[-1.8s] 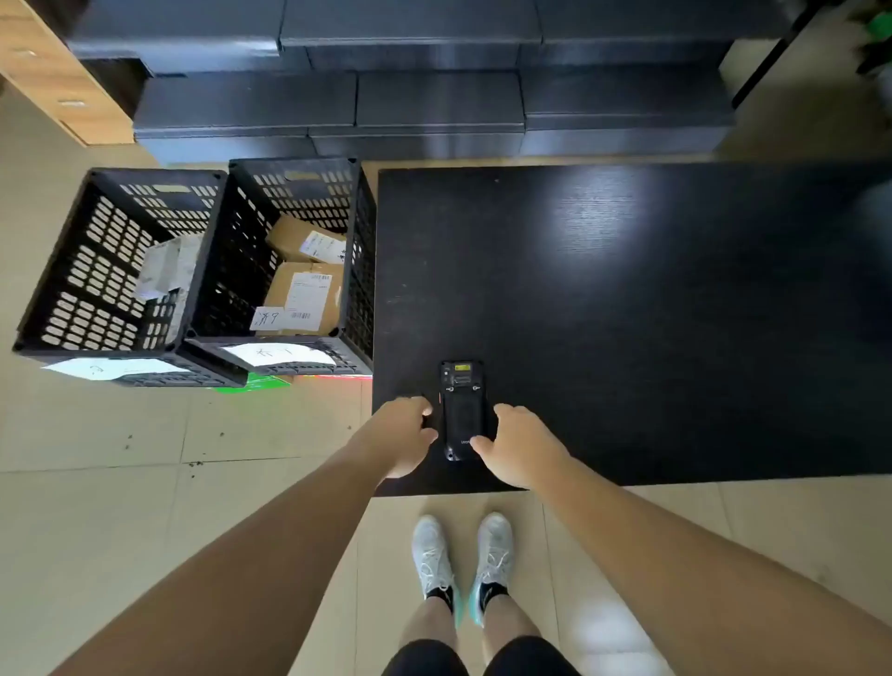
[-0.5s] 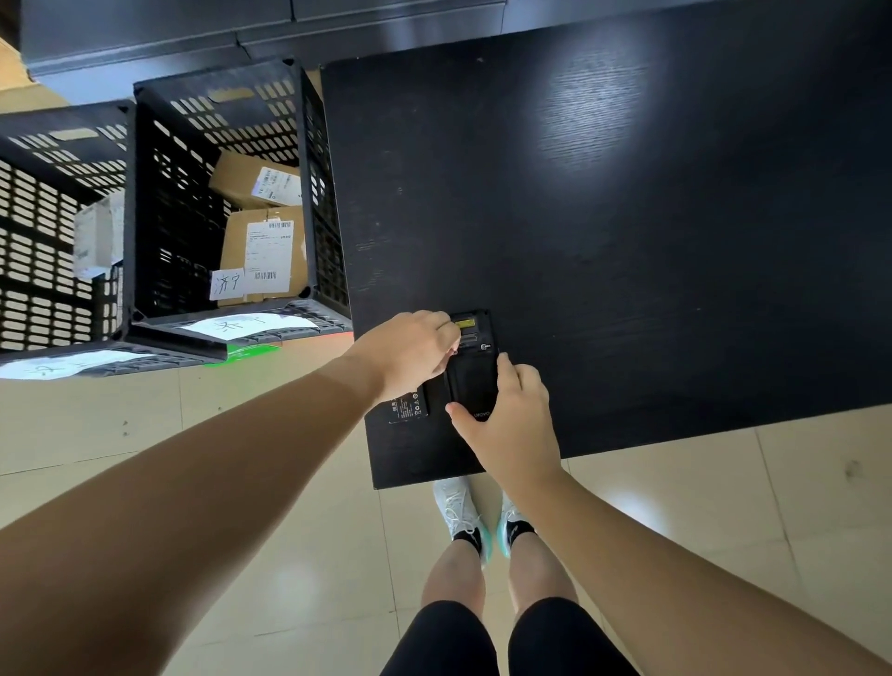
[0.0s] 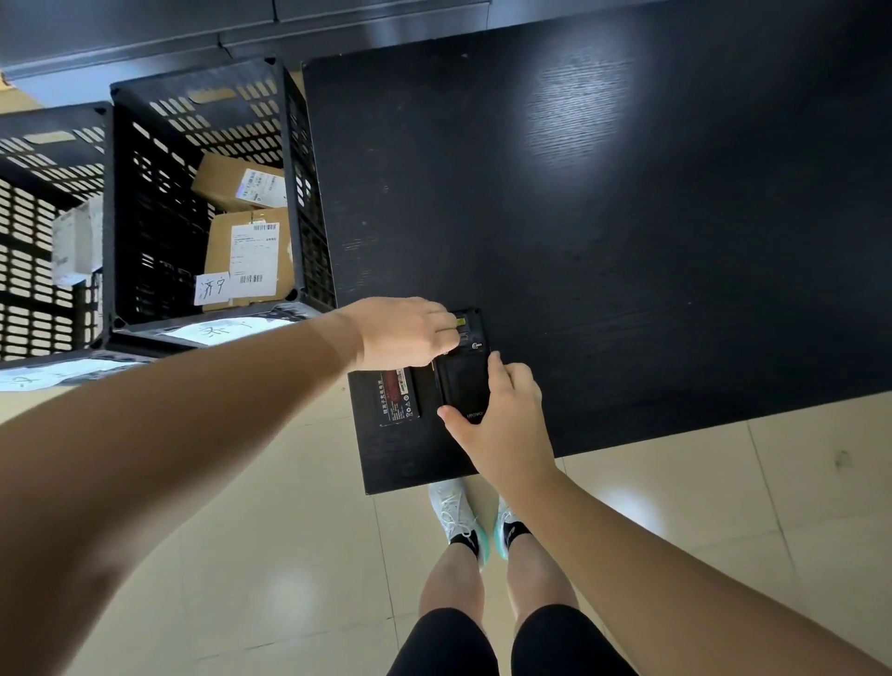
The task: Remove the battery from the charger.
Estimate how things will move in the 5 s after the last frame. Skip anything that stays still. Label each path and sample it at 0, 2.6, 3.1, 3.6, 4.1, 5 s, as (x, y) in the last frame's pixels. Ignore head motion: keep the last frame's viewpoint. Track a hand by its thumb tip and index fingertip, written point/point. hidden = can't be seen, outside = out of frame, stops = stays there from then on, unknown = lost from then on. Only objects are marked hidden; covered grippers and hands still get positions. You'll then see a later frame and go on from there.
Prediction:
left hand: (424, 347)/(435, 343) (500, 395)/(422, 359) (504, 395)/(422, 358) (482, 411)/(440, 375) (478, 410)/(439, 371) (465, 399)/(439, 364)

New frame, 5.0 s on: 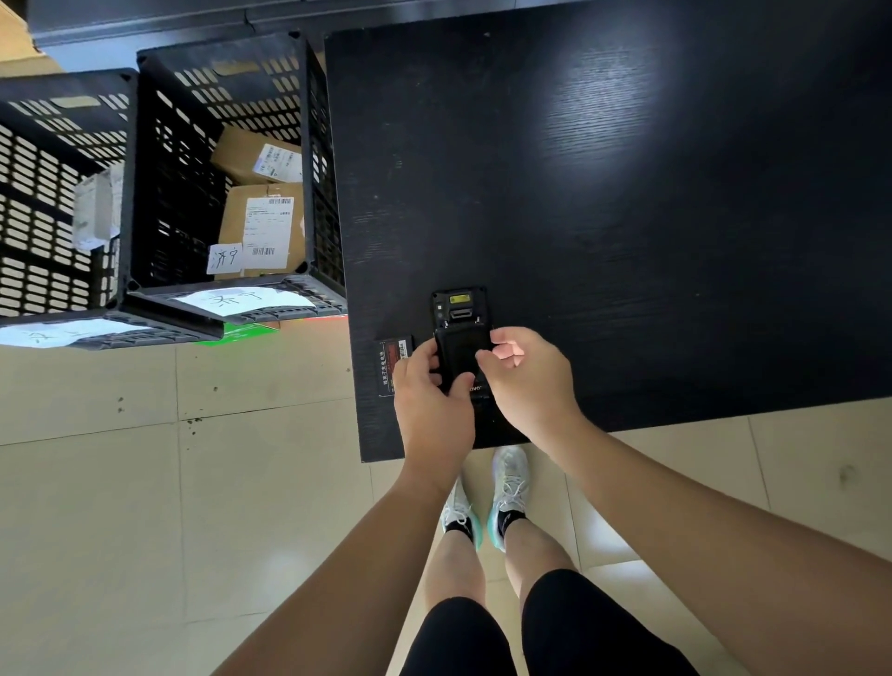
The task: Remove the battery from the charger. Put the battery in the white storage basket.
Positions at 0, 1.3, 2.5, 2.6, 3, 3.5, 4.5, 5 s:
black battery cover: (463, 357) (567, 345) (570, 353) stops
black battery with red and white label: hidden (467, 362) (467, 362) (467, 362) (467, 362) (468, 360) (464, 268) outside
left hand: (465, 373)/(441, 338) (568, 375)/(534, 332) (443, 398)/(431, 372) (440, 398)/(431, 373) (451, 399)/(436, 368) (462, 390)/(444, 369) (445, 298)/(432, 277) outside
right hand: (485, 351)/(489, 334) (585, 347)/(594, 328) (491, 391)/(500, 362) (489, 388)/(500, 360) (493, 380)/(498, 358) (496, 380)/(494, 360) (487, 297)/(495, 269) outside

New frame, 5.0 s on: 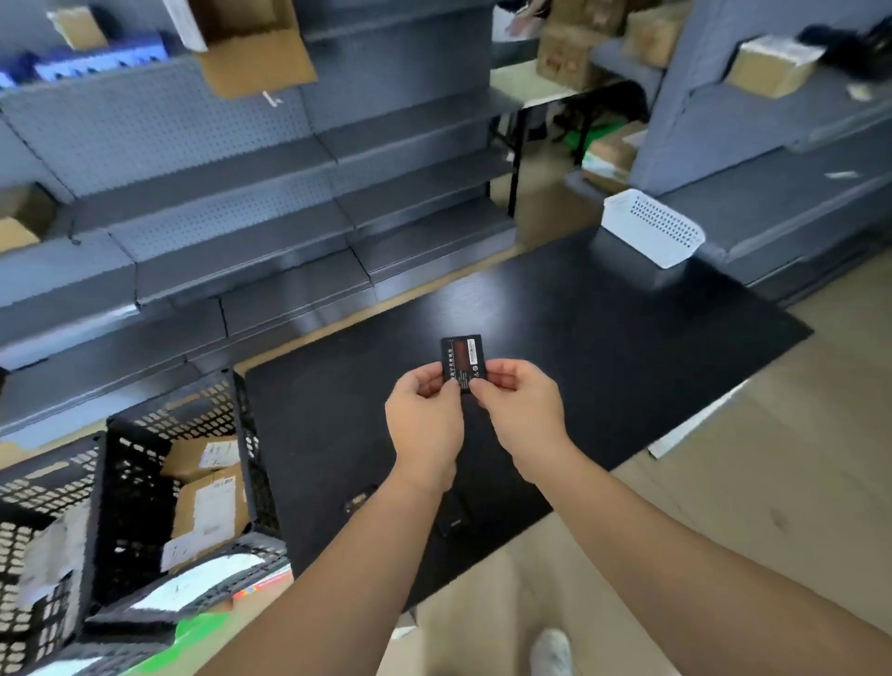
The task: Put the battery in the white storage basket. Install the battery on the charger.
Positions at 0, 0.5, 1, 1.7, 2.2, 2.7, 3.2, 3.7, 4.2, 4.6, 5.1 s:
black battery with red and white label: (463, 360) (864, 343) outside outside (842, 190) (705, 213) (679, 237) (694, 225) (759, 188) hidden hidden
left hand: (451, 382)/(445, 363) (845, 354)/(853, 333) outside outside (847, 199)/(863, 180) (706, 219)/(711, 210) (683, 244)/(681, 241) (693, 227)/(693, 228) (732, 174)/(720, 172) (728, 248)/(712, 248) outside
right hand: (473, 383)/(482, 363) (858, 367)/(876, 359) outside outside (842, 212)/(848, 200) (711, 219)/(710, 218) (683, 241)/(688, 241) (704, 222)/(696, 228) (771, 165)/(762, 164) (720, 234)/(699, 231) (785, 612)/(760, 604)

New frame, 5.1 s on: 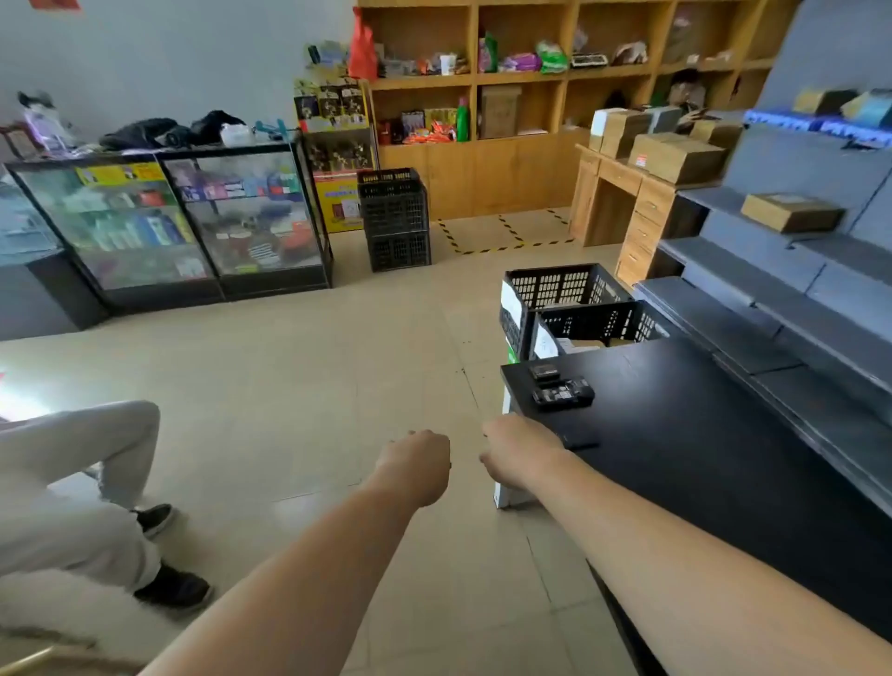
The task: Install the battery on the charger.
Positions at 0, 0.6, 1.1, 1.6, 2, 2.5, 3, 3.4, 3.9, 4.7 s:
black battery with red and white label: (544, 374) (544, 374) (544, 374) (544, 374) (542, 373) (543, 377) (560, 381) (551, 392) (555, 389) (555, 384)
left hand: (442, 458)/(435, 455) (412, 337)/(407, 339) (489, 290)/(488, 292) (527, 333)/(531, 339) (531, 348)/(532, 354) (533, 356)/(529, 360) (550, 363)/(556, 362) (544, 378)/(549, 379) stops
right hand: (489, 451)/(494, 451) (452, 345)/(450, 350) (530, 297)/(525, 302) (539, 349)/(543, 351) (535, 358)/(542, 368) (538, 364)/(546, 377) (557, 374)/(563, 381) (550, 388)/(556, 395) stops

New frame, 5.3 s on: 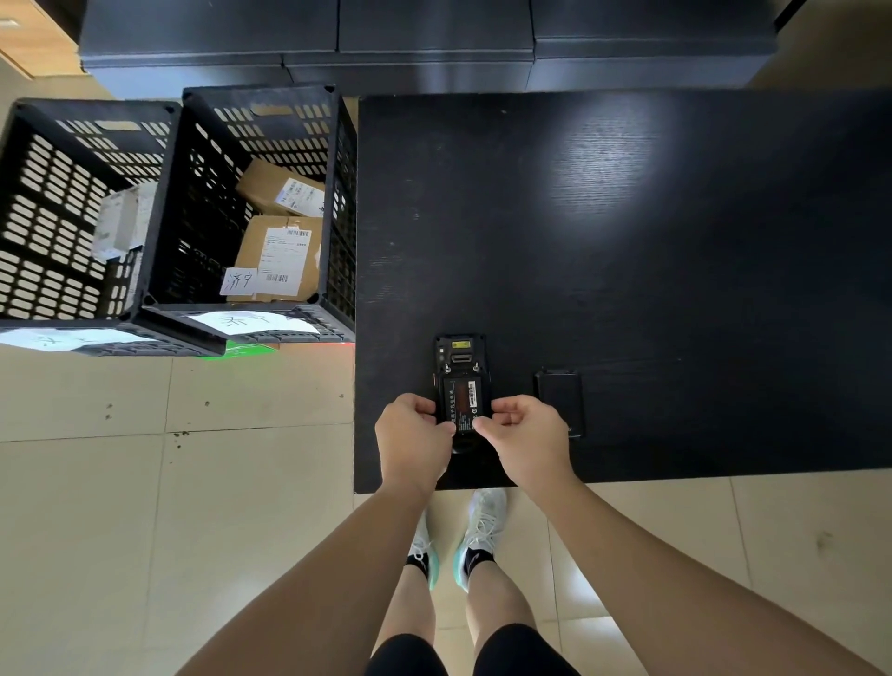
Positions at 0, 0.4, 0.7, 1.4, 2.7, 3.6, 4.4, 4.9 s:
black battery cover: (560, 399) (555, 384) (554, 398) (534, 381) (462, 402) stops
left hand: (448, 424)/(434, 407) (488, 408)/(481, 389) (551, 420)/(545, 412) (530, 397)/(513, 376) (447, 422)/(440, 402) (454, 378)/(429, 362) (444, 366)/(445, 370) (441, 365)/(441, 366)
right hand: (480, 418)/(493, 406) (544, 401)/(549, 388) (582, 416)/(594, 393) (560, 396)/(568, 382) (482, 419)/(491, 403) (468, 380)/(489, 368) (468, 383)/(482, 375) (470, 381)/(482, 374)

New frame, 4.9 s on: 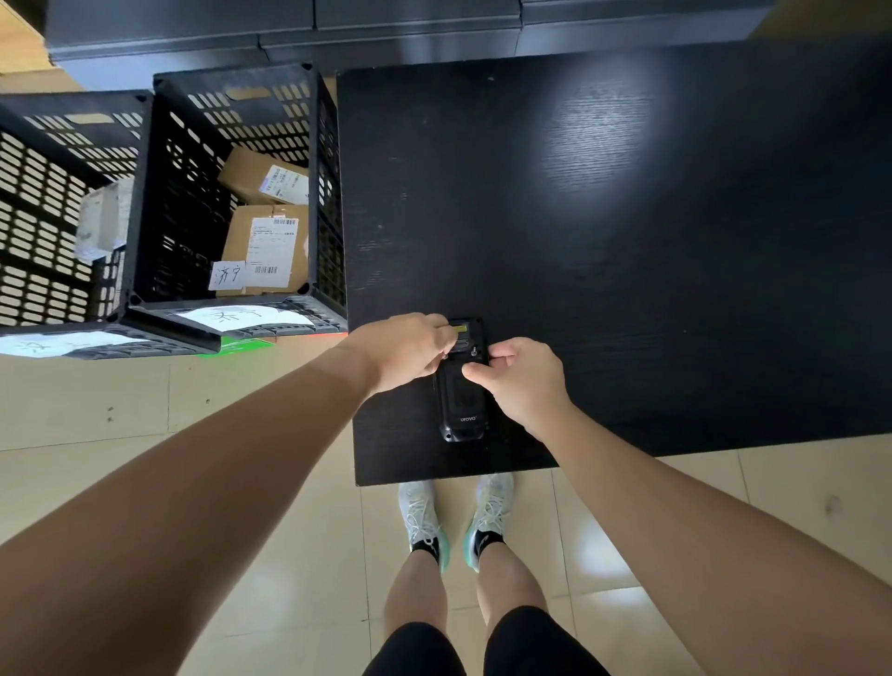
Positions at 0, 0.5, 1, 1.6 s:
left hand: (437, 350)/(437, 352) (426, 358)/(426, 360) (476, 386)/(426, 350) (472, 382)/(425, 354)
right hand: (468, 365)/(481, 358) (467, 365)/(484, 355) (482, 360)/(494, 346) (484, 350)/(482, 351)

